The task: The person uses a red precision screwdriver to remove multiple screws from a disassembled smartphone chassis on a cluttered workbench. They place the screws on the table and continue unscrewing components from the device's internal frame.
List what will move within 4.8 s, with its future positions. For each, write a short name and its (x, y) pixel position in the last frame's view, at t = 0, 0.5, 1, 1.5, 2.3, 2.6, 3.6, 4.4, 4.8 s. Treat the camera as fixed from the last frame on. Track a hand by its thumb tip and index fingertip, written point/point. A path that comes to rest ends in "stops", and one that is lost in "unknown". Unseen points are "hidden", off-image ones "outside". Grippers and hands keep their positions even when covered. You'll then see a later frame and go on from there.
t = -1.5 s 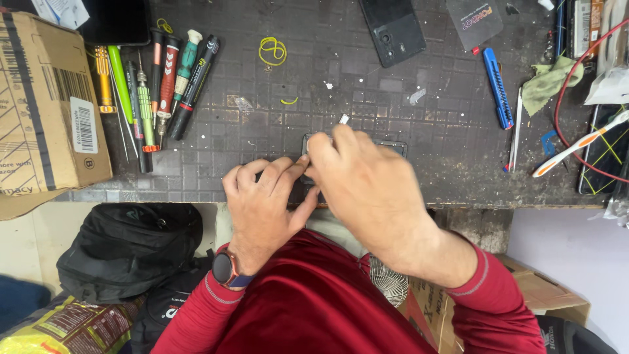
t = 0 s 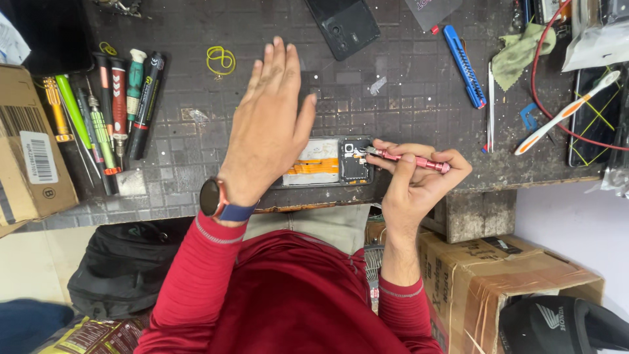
red precision screwdriver: (408, 159) (408, 161) (408, 162) (429, 156) (388, 203) (380, 216) (366, 221) (335, 133) (324, 134)
left hand: (309, 96)/(283, 43) (252, 95)/(237, 51) (266, 83)/(260, 80) (220, 64)/(219, 72) (291, 188)/(302, 211) (301, 196)/(312, 215) (302, 195)/(309, 209) (274, 173)/(265, 152) (283, 172)/(270, 151)
right hand: (407, 150)/(433, 151) (408, 151)/(432, 152) (410, 151)/(434, 152) (440, 155)/(459, 152) (352, 204)/(458, 175) (339, 211)/(452, 199) (326, 212)/(416, 206) (315, 140)/(366, 111) (309, 140)/(344, 107)

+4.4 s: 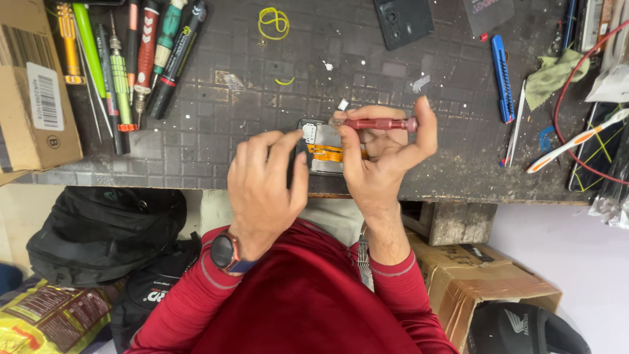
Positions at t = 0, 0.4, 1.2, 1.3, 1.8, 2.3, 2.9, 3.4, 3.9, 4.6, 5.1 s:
red precision screwdriver: (374, 124) (362, 124) (344, 125) (342, 125) (329, 125) hidden hidden hidden (324, 122) (339, 152) (435, 155)
left hand: (302, 156)/(297, 132) (308, 156)/(300, 133) (307, 153)/(301, 138) (308, 153)/(301, 139) (306, 154)/(301, 138) (305, 154)/(300, 137) (305, 153)/(299, 137) (306, 153)/(300, 137) (305, 152)/(299, 136) (304, 153)/(300, 136) (320, 67)/(314, 49)
right hand: (347, 128)/(417, 108) (340, 127)/(397, 100) (316, 121)/(324, 109) (314, 126)/(328, 114) (312, 130)/(337, 116) (326, 130)/(346, 120) (321, 125)/(357, 112) (319, 127)/(349, 107) (327, 130)/(350, 120) (335, 152)/(351, 148) (430, 150)/(464, 156)

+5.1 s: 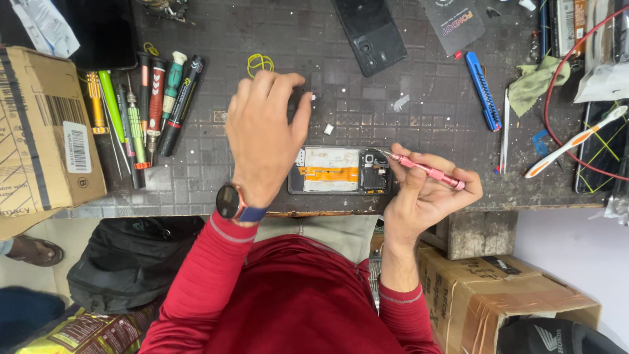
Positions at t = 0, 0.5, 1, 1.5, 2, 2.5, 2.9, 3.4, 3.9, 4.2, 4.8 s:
red precision screwdriver: (425, 169) (422, 165) (421, 163) (430, 156) (416, 183) (395, 208) (391, 218) (379, 230) (376, 234) (372, 233) (369, 183)
left hand: (306, 99)/(299, 85) (309, 91)/(299, 88) (306, 87)/(292, 89) (295, 130)/(298, 138) (305, 175)/(313, 199) (319, 183)/(326, 201) (321, 184)/(326, 199) (316, 183)/(322, 198) (316, 183)/(324, 198) (313, 185)/(321, 198) (278, 191)/(285, 181)
right hand: (418, 164)/(453, 167) (416, 159)/(450, 159) (415, 158)/(448, 157) (424, 156)/(466, 143) (396, 185)/(467, 162) (360, 202)/(454, 198) (354, 206)/(446, 211) (344, 215)/(426, 239) (341, 216)/(417, 248) (339, 216)/(412, 245) (343, 183)/(412, 178)

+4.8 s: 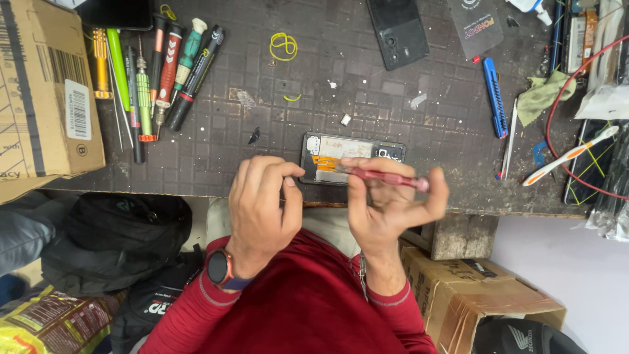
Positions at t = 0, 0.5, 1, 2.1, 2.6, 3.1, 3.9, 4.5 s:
red precision screwdriver: (383, 177) (353, 179) (337, 186) (325, 184) (326, 182) (323, 183) hidden hidden
left hand: (288, 178)/(297, 169) (292, 179)/(301, 165) (291, 178)/(301, 164) (292, 180)/(301, 164) (291, 181)/(301, 165) (290, 180)/(301, 165) (292, 181)/(302, 164) (294, 181)/(312, 159)
right hand: (354, 176)/(431, 176) (330, 180)/(384, 167) (322, 184)/(357, 179) (342, 203)/(352, 191) (332, 201)/(353, 184) (325, 202)/(353, 185) (324, 201)/(342, 184) (331, 202)/(334, 187)

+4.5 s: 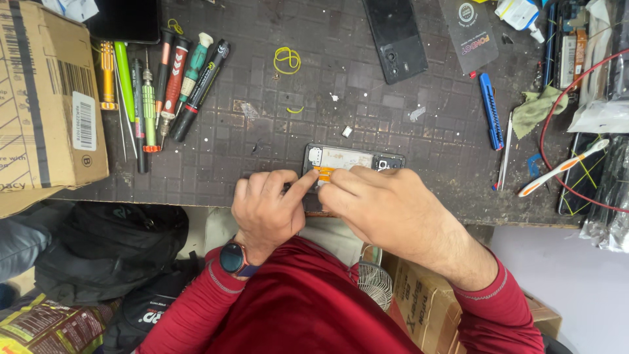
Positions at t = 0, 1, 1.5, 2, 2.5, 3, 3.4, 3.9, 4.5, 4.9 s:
red precision screwdriver: hidden hidden hidden hidden hidden hidden (346, 200) (361, 180) (357, 167) (340, 175)
right hand: (332, 213)/(335, 198) (331, 216)/(343, 204) (332, 214)/(347, 200) (342, 214)/(340, 208) (334, 217)/(343, 209) (325, 216)/(336, 202) (331, 206)/(330, 194) (342, 181)/(390, 169) (335, 168)/(381, 148) (326, 173)/(349, 162)

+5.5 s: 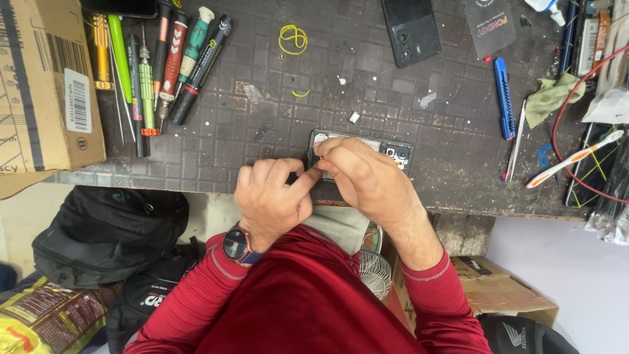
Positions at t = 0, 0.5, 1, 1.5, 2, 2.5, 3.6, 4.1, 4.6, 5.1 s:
red precision screwdriver: (339, 158) (334, 154) (378, 133) (370, 136) (348, 138) (340, 141) (375, 148) (376, 144) (382, 144) (375, 176)
left hand: (302, 177)/(320, 167) (301, 180)/(318, 167) (302, 176)/(320, 163) (303, 174)/(320, 163) (302, 174)/(319, 162) (301, 175)/(317, 163) (341, 45)/(334, 36) (346, 36)/(334, 32) (277, 130)/(292, 146) (307, 151)/(311, 171)
right hand: (323, 162)/(331, 148) (322, 160)/(338, 143) (351, 137)/(417, 112) (344, 139)/(399, 112) (336, 143)/(361, 122) (332, 142)/(354, 130) (354, 144)/(401, 135) (354, 142)/(400, 130) (361, 142)/(424, 122) (344, 177)/(435, 159)

